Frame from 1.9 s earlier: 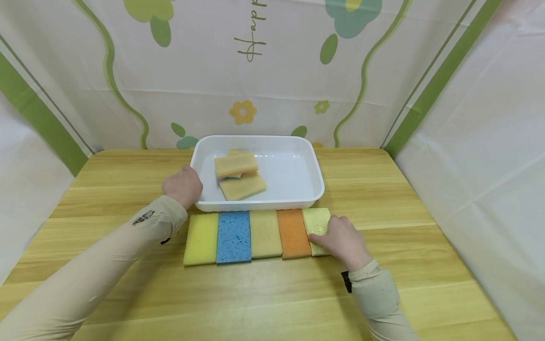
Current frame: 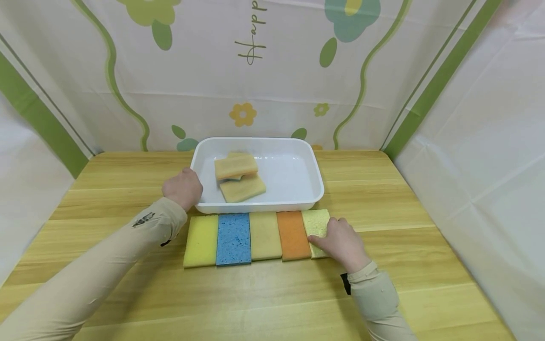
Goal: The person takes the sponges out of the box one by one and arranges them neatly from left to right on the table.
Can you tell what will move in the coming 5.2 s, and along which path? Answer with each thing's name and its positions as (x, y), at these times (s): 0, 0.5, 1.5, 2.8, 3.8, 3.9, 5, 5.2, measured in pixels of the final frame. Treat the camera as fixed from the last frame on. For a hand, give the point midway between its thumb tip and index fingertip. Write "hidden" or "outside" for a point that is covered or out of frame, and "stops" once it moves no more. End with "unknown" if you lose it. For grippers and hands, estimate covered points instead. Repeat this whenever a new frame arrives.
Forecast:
right hand: (320, 241) (320, 241) (321, 220) (252, 166) (232, 160) (233, 162) (233, 172) (234, 174)

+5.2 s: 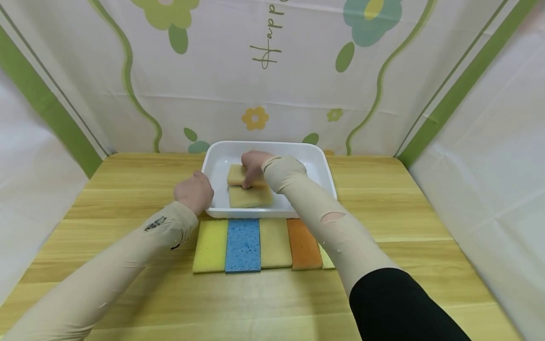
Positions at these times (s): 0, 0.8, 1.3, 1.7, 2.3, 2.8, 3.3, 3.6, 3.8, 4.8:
tan sponge with orange underside: (249, 175) (249, 176) (249, 176) (248, 174) (248, 172) (255, 170) (269, 175) (273, 175) (275, 173) (276, 183)
right hand: (244, 178) (244, 180) (243, 180) (244, 177) (248, 173) (254, 173) (269, 177) (273, 176) (275, 175) (276, 183)

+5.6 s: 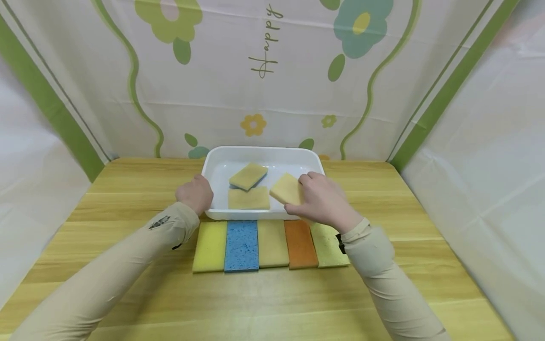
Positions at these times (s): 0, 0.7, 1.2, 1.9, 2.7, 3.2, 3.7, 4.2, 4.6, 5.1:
tan sponge with orange underside: (294, 195) (318, 205) (334, 214) (347, 223) (359, 235) stops
right hand: (296, 200) (319, 210) (333, 218) (346, 223) (359, 239) (356, 240) stops

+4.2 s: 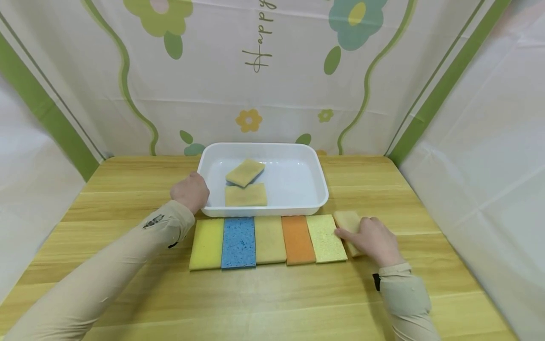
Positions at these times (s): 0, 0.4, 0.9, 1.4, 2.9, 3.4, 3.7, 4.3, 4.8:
tan sponge with orange underside: (353, 233) (354, 233) (354, 233) (353, 233) (352, 249) stops
right hand: (350, 238) (351, 237) (352, 237) (352, 237) (298, 190) (273, 176) (268, 172) (252, 167) (242, 169)

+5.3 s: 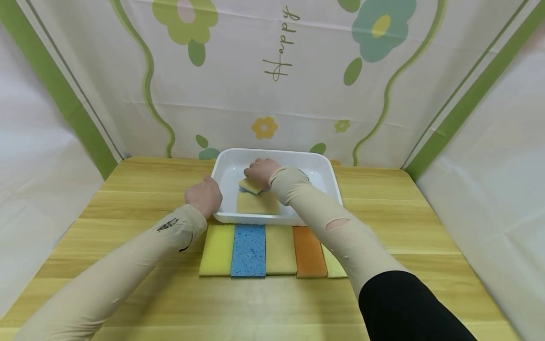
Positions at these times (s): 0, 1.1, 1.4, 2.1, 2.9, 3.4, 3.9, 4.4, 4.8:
plain tan sponge: (258, 204) (243, 198) stops
right hand: (254, 181) (265, 184) (265, 186) (267, 187) (263, 186) stops

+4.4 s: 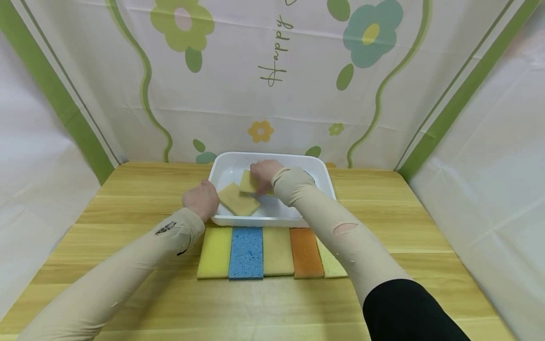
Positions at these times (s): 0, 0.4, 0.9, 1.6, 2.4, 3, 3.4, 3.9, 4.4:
tan sponge with blue underside: (260, 184) (260, 184) (265, 183) (271, 186) (279, 192) (287, 195) (294, 197) (307, 199) (323, 205)
right hand: (257, 186) (258, 187) (263, 185) (269, 187) (278, 194) (287, 198) (296, 201) (310, 204) (327, 211)

